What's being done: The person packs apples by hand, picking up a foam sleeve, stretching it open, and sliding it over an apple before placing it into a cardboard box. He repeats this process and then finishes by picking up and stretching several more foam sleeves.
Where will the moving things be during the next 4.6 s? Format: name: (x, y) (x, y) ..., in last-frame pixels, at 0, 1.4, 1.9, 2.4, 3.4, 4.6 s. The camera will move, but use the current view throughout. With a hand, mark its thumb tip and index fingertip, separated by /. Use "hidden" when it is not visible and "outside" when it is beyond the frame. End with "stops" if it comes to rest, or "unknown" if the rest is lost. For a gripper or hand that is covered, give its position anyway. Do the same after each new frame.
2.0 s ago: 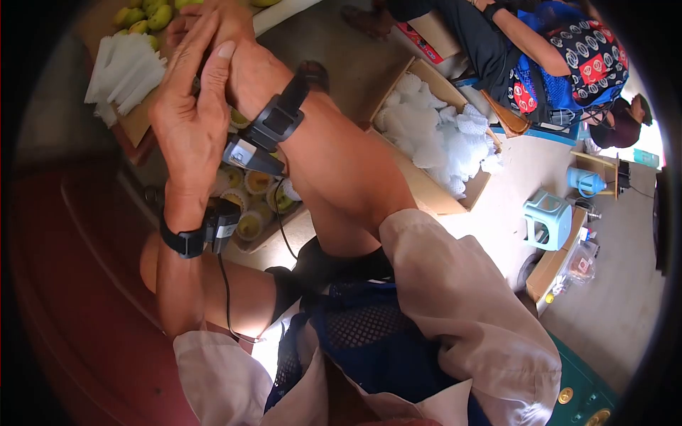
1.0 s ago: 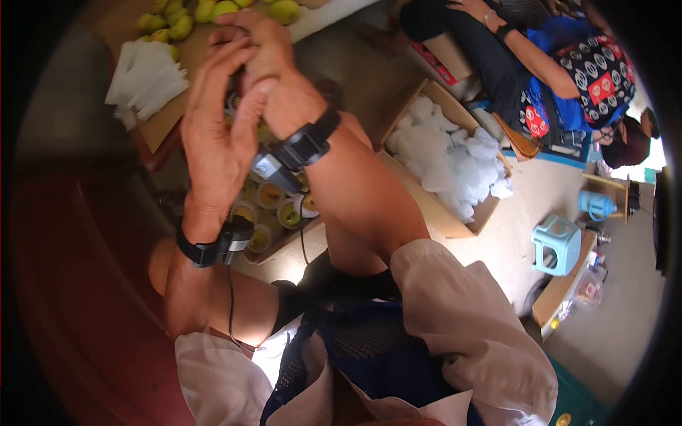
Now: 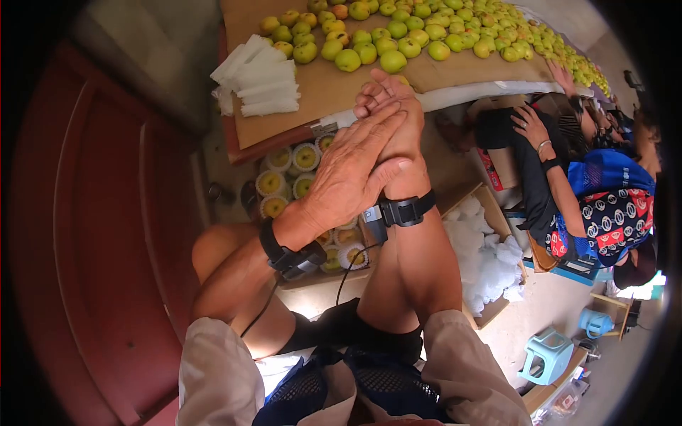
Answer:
left hand: (404, 165)/(397, 117) (392, 168)/(383, 118) (381, 156)/(370, 112) (370, 155)/(366, 117) (226, 93)/(230, 84) (215, 107)/(220, 98)
right hand: (394, 88)/(375, 75) (388, 76)/(371, 76) (372, 88)/(356, 83) (369, 79)/(354, 79) (331, 91)/(325, 86) (288, 107)/(288, 108)

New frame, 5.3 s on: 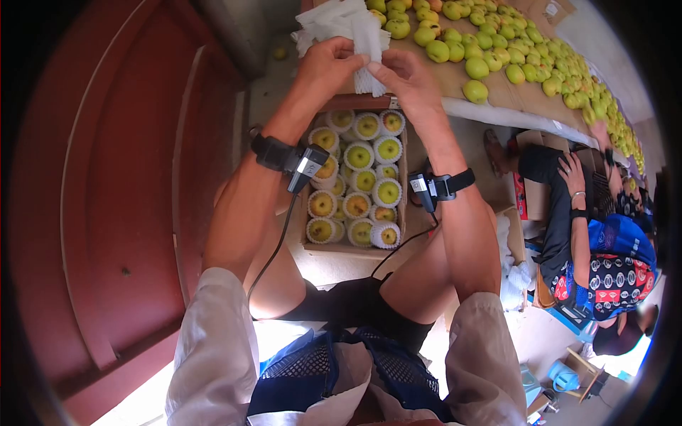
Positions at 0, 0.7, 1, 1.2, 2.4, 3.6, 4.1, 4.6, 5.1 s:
white foam net sleeve: (369, 59) (380, 67) (375, 83) (377, 82) (380, 70) (377, 68) (401, 74) (410, 78) (397, 74)
left hand: (367, 56)/(362, 50) (371, 60)/(371, 57) (373, 67)/(375, 61) (372, 65)/(374, 61) (367, 67)/(370, 68) (368, 60)/(368, 50) (376, 75)/(395, 66) (406, 96)/(402, 61) (385, 76)/(391, 60)
right hand: (378, 62)/(379, 58) (399, 60)/(394, 58) (393, 66)/(389, 63) (399, 65)/(394, 62) (403, 68)/(397, 68) (401, 68)/(394, 72) (417, 74)/(400, 77) (414, 77)/(414, 68) (408, 79)/(409, 68)

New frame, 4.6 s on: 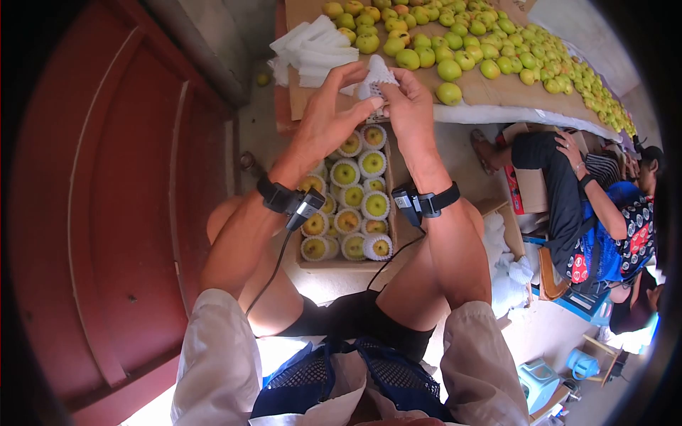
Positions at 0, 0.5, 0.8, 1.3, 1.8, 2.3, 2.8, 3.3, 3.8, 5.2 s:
white foam net sleeve: (375, 84) (363, 82) (359, 85) (358, 86) (363, 76) (373, 80) (375, 88) (375, 92) (377, 90) (353, 86)
left hand: (372, 102)/(364, 68) (351, 87)/(356, 70) (350, 84)/(358, 76) (342, 69)/(355, 67) (352, 77)/(360, 63) (340, 69)/(354, 64) (349, 80)/(364, 76) (353, 78)/(362, 81) (359, 79)/(357, 79) (345, 86)/(349, 68)
right hand: (380, 83)/(380, 75) (373, 85)/(374, 74) (365, 87)/(366, 82) (378, 78)/(367, 81) (400, 66)/(384, 68) (407, 66)/(386, 66) (397, 74)/(378, 70) (394, 78)/(386, 80) (391, 77)/(384, 77) (375, 84)/(374, 82)

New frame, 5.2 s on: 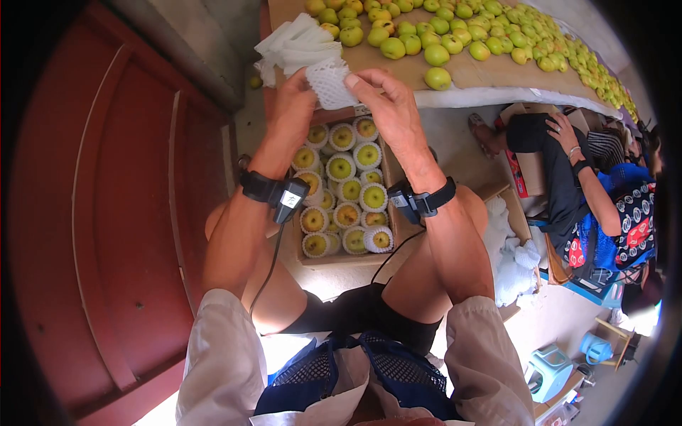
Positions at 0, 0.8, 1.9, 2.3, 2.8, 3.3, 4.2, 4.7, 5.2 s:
white foam net sleeve: (331, 84) (345, 85) (351, 83) (358, 69) (313, 52) (306, 68) (304, 79) (346, 81) (378, 76)
yellow-green apple: (438, 78) (438, 78) (438, 78) (438, 78) (436, 77) (419, 85) (388, 90) hidden hidden
left hand: (325, 85)/(328, 67) (328, 81)/(327, 75) (322, 56)/(346, 65) (326, 51)/(341, 45) (281, 43)/(294, 35) (277, 66)/(282, 51) (274, 75)/(284, 62) (318, 69)/(336, 60) (356, 64)/(376, 63)
right hand: (350, 81)/(352, 78) (361, 80)/(355, 80) (370, 64)/(356, 68) (378, 48)/(366, 56) (430, 76)/(449, 72) (414, 97)/(426, 74) (379, 105)/(391, 72) (370, 60)/(347, 70) (403, 55)/(388, 55)

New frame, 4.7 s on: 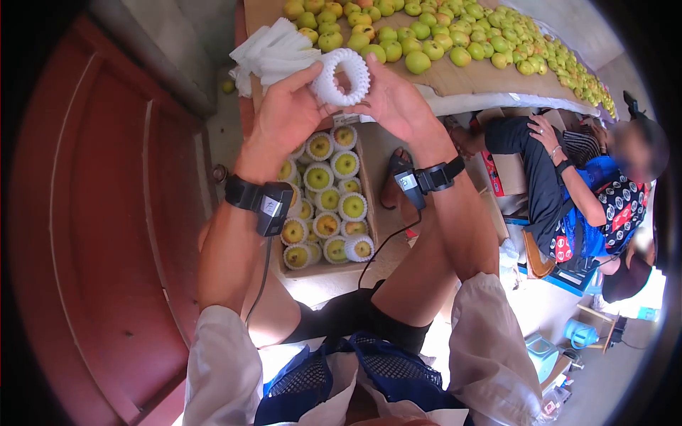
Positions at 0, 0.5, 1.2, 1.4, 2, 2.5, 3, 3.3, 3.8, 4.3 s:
white foam net sleeve: (342, 78) (373, 74) (392, 75) (392, 76) (382, 88) (381, 84) (374, 79) (372, 78) (363, 68) (365, 56)
yellow-green apple: hidden hidden (396, 74) (397, 75) (386, 81) (382, 81) (374, 76) (372, 75) (362, 63) (365, 50)
left hand: (315, 63)/(332, 55) (353, 60)/(371, 61) (378, 61)/(380, 65) (378, 62)/(379, 67) (366, 68)/(359, 72) (360, 72)/(363, 78) (347, 70)/(353, 71) (342, 72)/(348, 75) (331, 60)/(344, 64) (334, 44)/(349, 53)
right hand: (370, 56)/(342, 67) (401, 54)/(384, 53) (408, 63)/(404, 65) (407, 63)/(403, 67) (395, 66)/(396, 70) (398, 61)/(394, 69) (392, 53)/(391, 58) (388, 52)/(389, 54) (388, 39)/(378, 46) (395, 32)/(380, 37)

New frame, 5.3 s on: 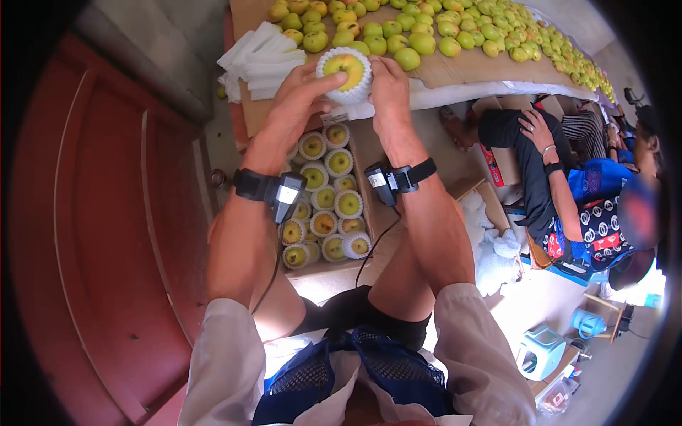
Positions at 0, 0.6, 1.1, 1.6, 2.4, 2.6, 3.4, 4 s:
white foam net sleeve: (344, 77) (356, 103) (359, 106) (362, 102) (352, 87) (356, 83) (338, 79) (321, 119)
yellow-green apple: (344, 72) (357, 101) (360, 101) (362, 97) (352, 82) (356, 78) (337, 74) hidden
left hand: (346, 76)/(336, 66) (357, 117)/(336, 82) (346, 95)/(345, 93) (351, 101)/(346, 90) (347, 80)/(353, 75) (356, 78)/(357, 69) (315, 62)/(330, 61) (300, 90)/(311, 92)
right hand: (374, 58)/(365, 60) (371, 70)/(365, 64) (377, 80)/(372, 73) (378, 77)/(370, 71) (375, 71)/(375, 63) (376, 67)/(374, 59) (349, 84)/(346, 76) (352, 88)/(347, 80)

